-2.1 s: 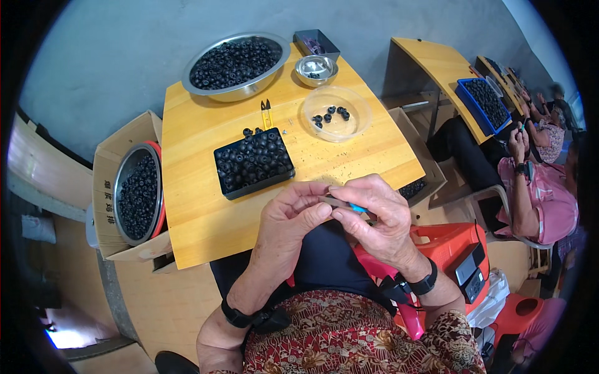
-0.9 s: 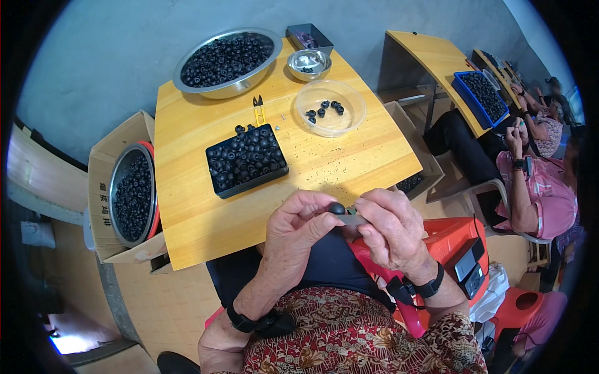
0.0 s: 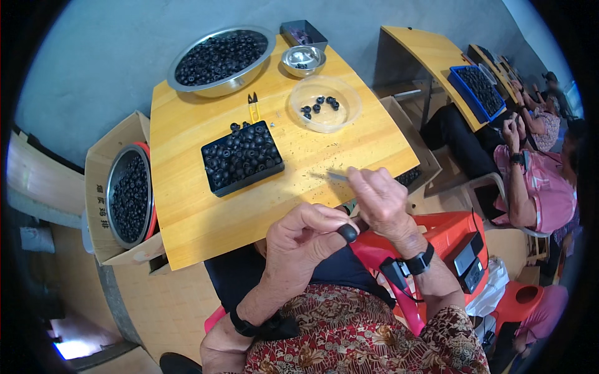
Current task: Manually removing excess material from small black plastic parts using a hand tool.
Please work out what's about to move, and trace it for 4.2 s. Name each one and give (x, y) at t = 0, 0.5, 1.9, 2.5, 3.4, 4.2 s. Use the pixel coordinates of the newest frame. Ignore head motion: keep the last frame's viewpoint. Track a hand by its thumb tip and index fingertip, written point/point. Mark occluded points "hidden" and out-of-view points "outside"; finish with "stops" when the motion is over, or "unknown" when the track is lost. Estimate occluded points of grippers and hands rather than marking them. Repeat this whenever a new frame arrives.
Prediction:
blue-handled utility knife: (341, 177) (355, 220) (354, 170) (358, 128) (348, 168) (347, 203)
small round black plastic part: (346, 232) (330, 208) (336, 161) hidden hidden hidden
small round black plastic part: (235, 127) (235, 127) (235, 127) (236, 126) (271, 154) (313, 193)
left hand: (333, 226)/(327, 218) (324, 215)/(321, 207) (298, 174)/(299, 159) (234, 131)/(243, 123) (267, 161)/(270, 147) (303, 194)/(309, 187)
right hand: (359, 193)/(355, 175) (353, 218)/(353, 195) (341, 172)/(342, 153) (351, 131)/(350, 121) (334, 170)/(333, 157) (329, 210)/(329, 190)

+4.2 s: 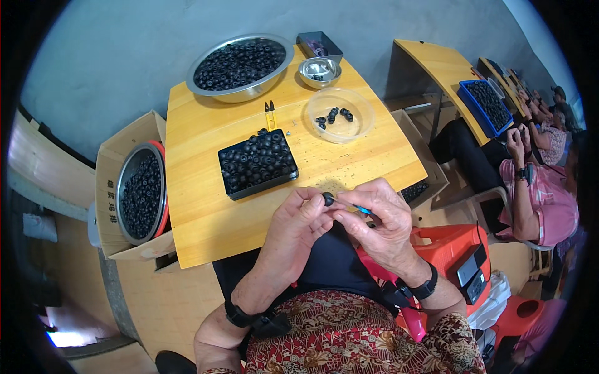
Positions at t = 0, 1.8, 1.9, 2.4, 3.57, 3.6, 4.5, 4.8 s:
blue-handled utility knife: (358, 209) (343, 220) (340, 198) (374, 211) (370, 206) (370, 207) (357, 207) (352, 212)
small round black plastic part: (327, 198) (339, 212) (342, 222) (338, 209) (342, 207) (342, 207) (345, 205) (347, 203)
left hand: (317, 198)/(323, 192) (331, 224)/(334, 214) (334, 226)/(337, 218) (327, 212)/(333, 204) (330, 213)/(330, 206) (330, 213)/(331, 207) (333, 211)/(337, 199) (333, 210)/(334, 202)
right hand: (341, 214)/(342, 196) (358, 223)/(357, 211) (358, 210)/(357, 198) (362, 212)/(365, 194) (348, 221)/(349, 201) (348, 220)/(349, 200) (357, 216)/(360, 198) (362, 216)/(362, 194)

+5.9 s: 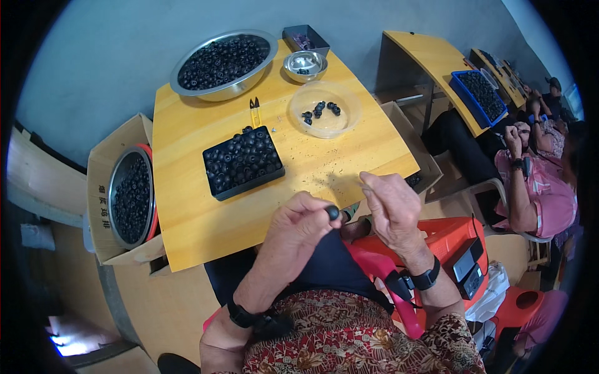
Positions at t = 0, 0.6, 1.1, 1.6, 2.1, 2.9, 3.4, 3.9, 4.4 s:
blue-handled utility knife: (365, 187) (331, 203) (345, 118) (344, 144) (314, 190) (351, 212) (334, 237) (351, 233) (340, 220)
small round black plastic part: (331, 212) (321, 194) (331, 121) hidden hidden hidden hidden hidden hidden
small round black plastic part: hidden hidden hidden (234, 140) (270, 187) (321, 213) (324, 213) stops
left hand: (322, 219)/(327, 216) (309, 203)/(314, 191) (228, 139)/(228, 130) (235, 144)/(234, 135) (270, 194)/(264, 179) (319, 224)/(314, 202) (323, 224)/(318, 205) (324, 224)/(322, 206) (318, 223)/(321, 207)
right hand: (363, 193)/(363, 177) (328, 206)/(328, 187) (340, 119)/(341, 106) (339, 145)/(337, 136) (306, 196)/(300, 180) (334, 219)/(334, 201) (342, 228)/(331, 210) (345, 234)/(342, 217) (352, 223)/(347, 208)

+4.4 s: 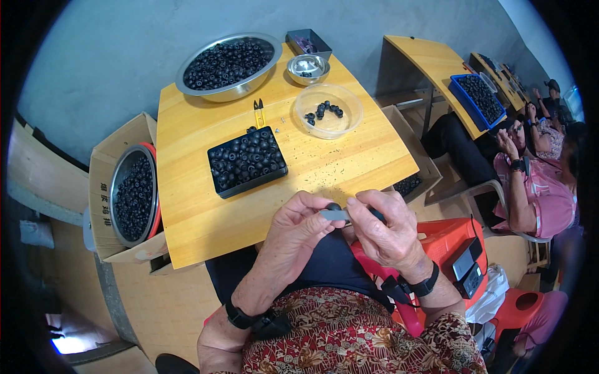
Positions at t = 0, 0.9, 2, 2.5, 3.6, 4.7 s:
blue-handled utility knife: (344, 215) (365, 183) (348, 206) (365, 197) (340, 207) (360, 124)
small round black plastic part: (333, 208) (327, 212) (326, 206) (321, 200) (324, 197) hidden
left hand: (324, 217)/(326, 202) (319, 219)/(317, 208) (314, 206)/(318, 196) (312, 205)/(315, 195) (317, 208)/(321, 194) (254, 133)/(252, 126)
right hand: (355, 219)/(352, 203) (365, 193)/(367, 176) (334, 215)/(330, 198) (345, 206)/(347, 185) (335, 214)/(331, 191) (350, 124)/(354, 113)

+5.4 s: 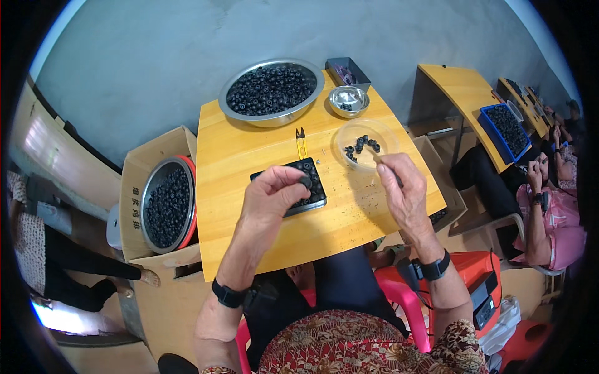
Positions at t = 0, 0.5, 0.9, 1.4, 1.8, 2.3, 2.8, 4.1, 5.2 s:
blue-handled utility knife: (384, 165) (378, 227) (342, 245) (345, 241) (347, 238) (377, 226) (346, 252) (370, 228) (353, 235)
small round black plastic part: (305, 181) (329, 235) (331, 238) (339, 237) (344, 237) (344, 241) (343, 237) (351, 234) (342, 228)
left hand: (304, 186)/(299, 175) (327, 237)/(326, 220) (326, 244)/(327, 227) (336, 243)/(332, 228) (339, 244)/(336, 233) (340, 244)/(338, 233) (340, 244)/(336, 231) (344, 238)/(341, 222) (335, 233)/(338, 218)
right hand: (381, 169)/(381, 158) (370, 232)/(371, 222) (357, 248)/(354, 232) (362, 247)/(356, 229) (365, 243)/(358, 223) (372, 227)/(375, 211) (358, 251)/(352, 234) (354, 238)/(350, 227) (348, 237)/(351, 231)

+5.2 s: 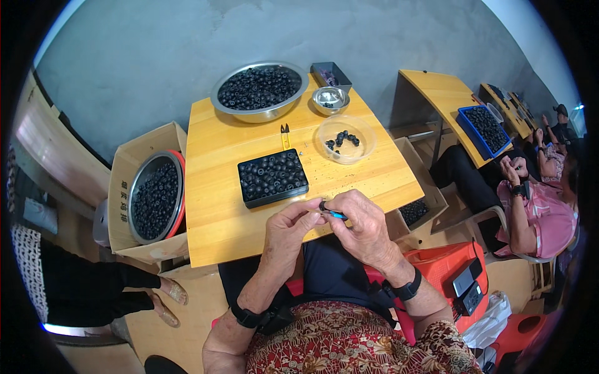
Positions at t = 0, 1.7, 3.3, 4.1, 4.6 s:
blue-handled utility knife: (334, 214) (341, 207) (333, 232) (360, 174) (364, 157)
small round black plastic part: (324, 206) (322, 208) (327, 215) (343, 165) hidden
left hand: (317, 214)/(320, 201) (321, 212)/(318, 199) (324, 221)/(324, 209) (298, 184)/(298, 175) (287, 157)/(286, 151)
right hand: (330, 217)/(332, 209) (328, 215)/(331, 205) (342, 231)/(335, 214) (341, 189)/(340, 172) (359, 159)/(359, 151)

